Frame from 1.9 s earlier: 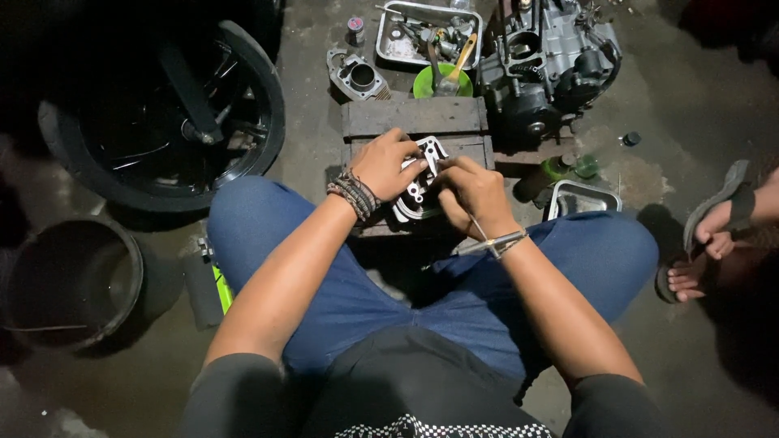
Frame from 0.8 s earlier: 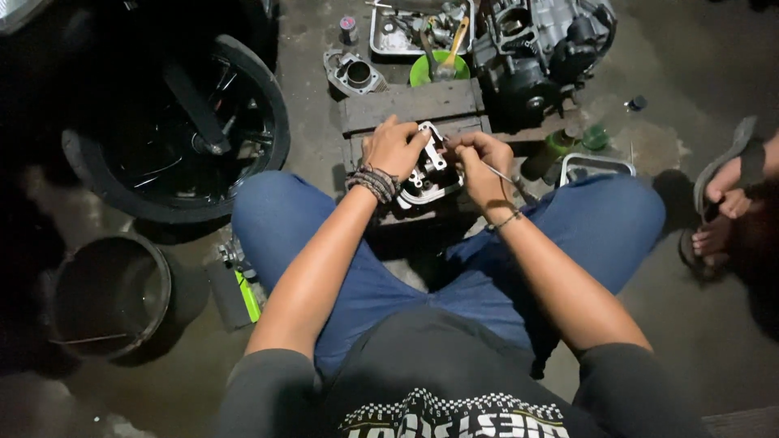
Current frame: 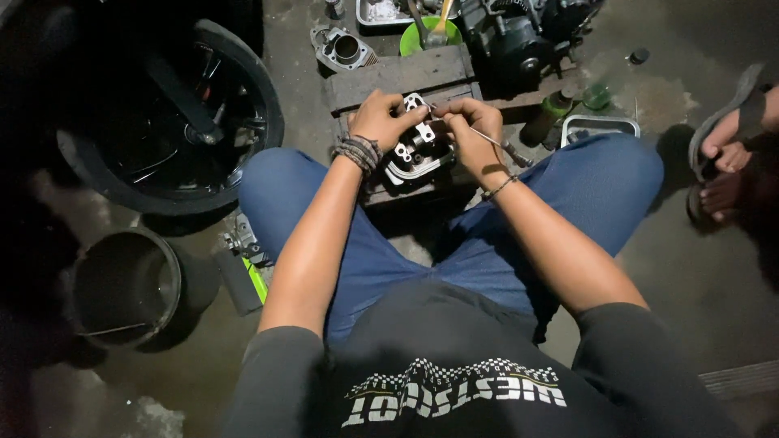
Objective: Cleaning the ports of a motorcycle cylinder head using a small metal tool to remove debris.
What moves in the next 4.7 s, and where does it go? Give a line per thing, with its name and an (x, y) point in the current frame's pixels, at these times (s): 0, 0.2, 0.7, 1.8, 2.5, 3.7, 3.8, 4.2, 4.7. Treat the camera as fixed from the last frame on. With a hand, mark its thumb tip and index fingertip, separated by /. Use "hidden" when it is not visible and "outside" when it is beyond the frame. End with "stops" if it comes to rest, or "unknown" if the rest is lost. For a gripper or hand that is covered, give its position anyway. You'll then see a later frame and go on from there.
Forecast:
metal T-handle tool: (484, 135) (487, 135) (482, 131) (487, 168) (479, 171) (474, 181) (478, 174) (469, 167) (474, 167)
left hand: (425, 115)/(398, 124) (426, 105)/(400, 124) (434, 134)/(398, 126) (405, 87)/(397, 122) (340, 79)/(353, 98) (377, 93)/(373, 104) (373, 92)/(366, 100) (387, 103)/(369, 111) (382, 104)/(378, 106)
right hand: (447, 116)/(440, 113) (445, 115)/(438, 114) (447, 111)/(440, 110) (452, 137)/(440, 130) (449, 148)/(439, 139) (441, 150)/(432, 141) (448, 141)/(442, 130) (444, 141)/(438, 127) (446, 136)/(440, 121)

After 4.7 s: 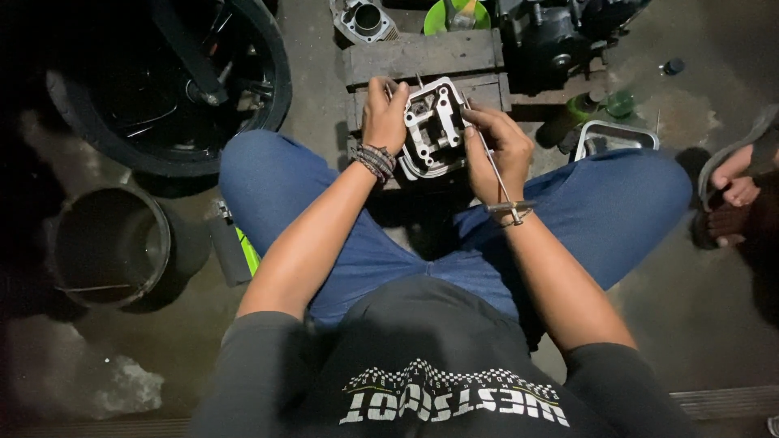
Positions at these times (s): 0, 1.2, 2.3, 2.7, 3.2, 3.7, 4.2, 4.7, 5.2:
silver motorcycle cylinder head: (432, 127) (419, 115) (426, 126) stops
metal T-handle tool: (494, 168) (484, 165) (485, 145) (489, 140) (496, 144) (496, 145) (496, 148) stops
left hand: (402, 87)/(396, 89) (382, 72)/(376, 72) (409, 82)/(399, 83) (411, 82)/(398, 82) stops
right hand: (470, 132)/(466, 115) (459, 139)/(453, 118) (461, 116)/(453, 93) (463, 110)/(453, 89) (464, 115)/(455, 107) (464, 115)/(452, 104) (459, 116)/(450, 112) stops

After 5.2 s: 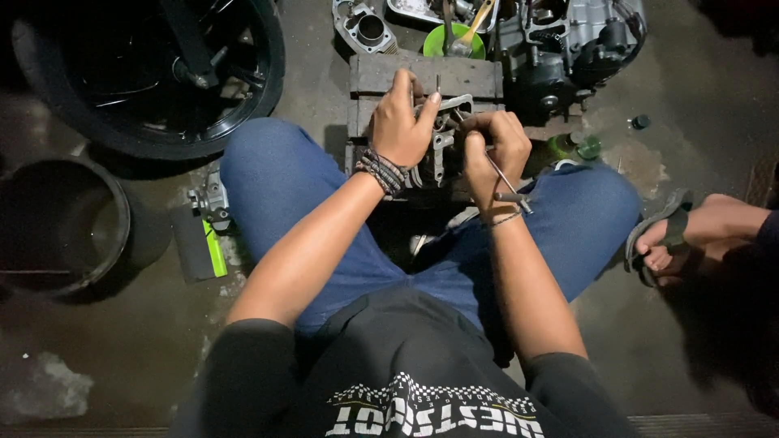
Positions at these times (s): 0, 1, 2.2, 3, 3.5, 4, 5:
left hand: (433, 94)/(418, 90) (437, 97)/(425, 83) (442, 100)/(428, 88) stops

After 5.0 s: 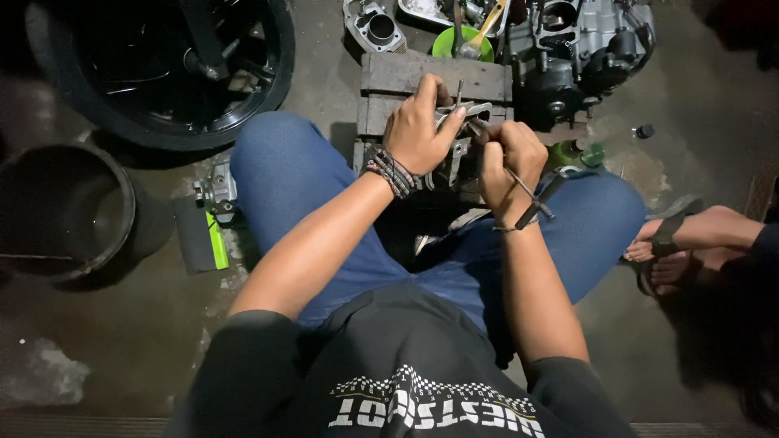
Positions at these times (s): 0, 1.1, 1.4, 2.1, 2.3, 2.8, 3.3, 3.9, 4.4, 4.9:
silver motorcycle cylinder head: (456, 145) (453, 143) (452, 144) (455, 146) (457, 147) (456, 148) (456, 150) (446, 144) (452, 150) (472, 162)
metal T-handle tool: (517, 181) (527, 178) (520, 181) (517, 180) (522, 179) (521, 183) (526, 185) (520, 194) (500, 191) (507, 198)
left hand: (458, 110)/(443, 95) (448, 100)/(441, 90) (449, 101)/(439, 91) (456, 101)/(445, 100) (455, 101)/(446, 99) (455, 103)/(447, 101) (455, 107)/(446, 103) (435, 103)/(411, 99) (434, 119)/(413, 120) (464, 129)/(463, 88)

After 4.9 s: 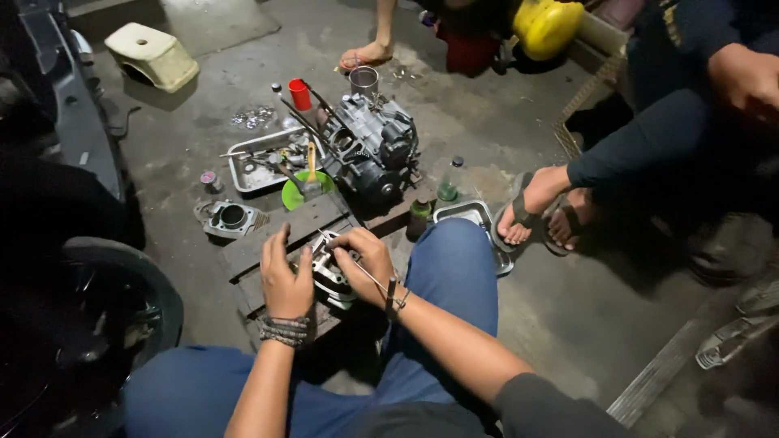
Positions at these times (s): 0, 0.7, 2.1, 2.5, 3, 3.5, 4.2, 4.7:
silver motorcycle cylinder head: (329, 268) (323, 260) (303, 246) (304, 245) (301, 251) (315, 251) stops
metal T-handle tool: (369, 275) (387, 262) (360, 248) (346, 241) (344, 240) (361, 243) (377, 232) (366, 239)
left hand: (307, 249)/(286, 225) (349, 280)/(327, 230) (326, 284)/(282, 232) (333, 291)/(301, 240) (329, 281)/(253, 241) (299, 242)/(284, 233) (280, 236)/(277, 231) (289, 238)/(296, 237)
right hand: (336, 249)/(330, 248) (356, 227)/(348, 222) (326, 236)/(315, 226) (319, 219)/(313, 205) (318, 221)/(316, 205) (335, 221)/(325, 210) (342, 221)/(331, 217) (334, 226)/(324, 222)

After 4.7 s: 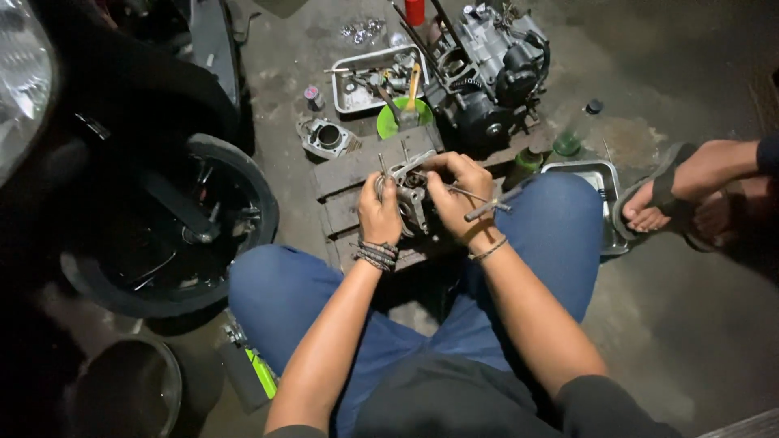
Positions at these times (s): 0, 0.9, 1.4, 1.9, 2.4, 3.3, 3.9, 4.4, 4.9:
silver motorcycle cylinder head: (411, 192) (410, 196) (401, 196) (405, 199) (395, 216) (402, 214) (398, 222) (395, 217) (387, 216)
metal T-handle tool: (466, 193) (470, 196) (464, 213) (457, 211) (443, 208) (463, 200) (447, 213) (447, 204) (446, 199)
left hand: (385, 179)/(391, 178) (388, 183)/(389, 178) (384, 186)/(386, 179) (390, 185)/(387, 177) (379, 190)/(374, 187) (390, 184)/(380, 184) (398, 185)/(368, 181) (399, 193)/(378, 192) (383, 184)/(349, 173)
right hand: (433, 173)/(424, 167) (441, 174)/(434, 166) (429, 184)/(419, 183) (429, 188)/(420, 189) (414, 202)/(415, 201) (439, 183)/(424, 180) (415, 204)/(409, 198) (423, 199)/(407, 194) (420, 187)/(408, 194)

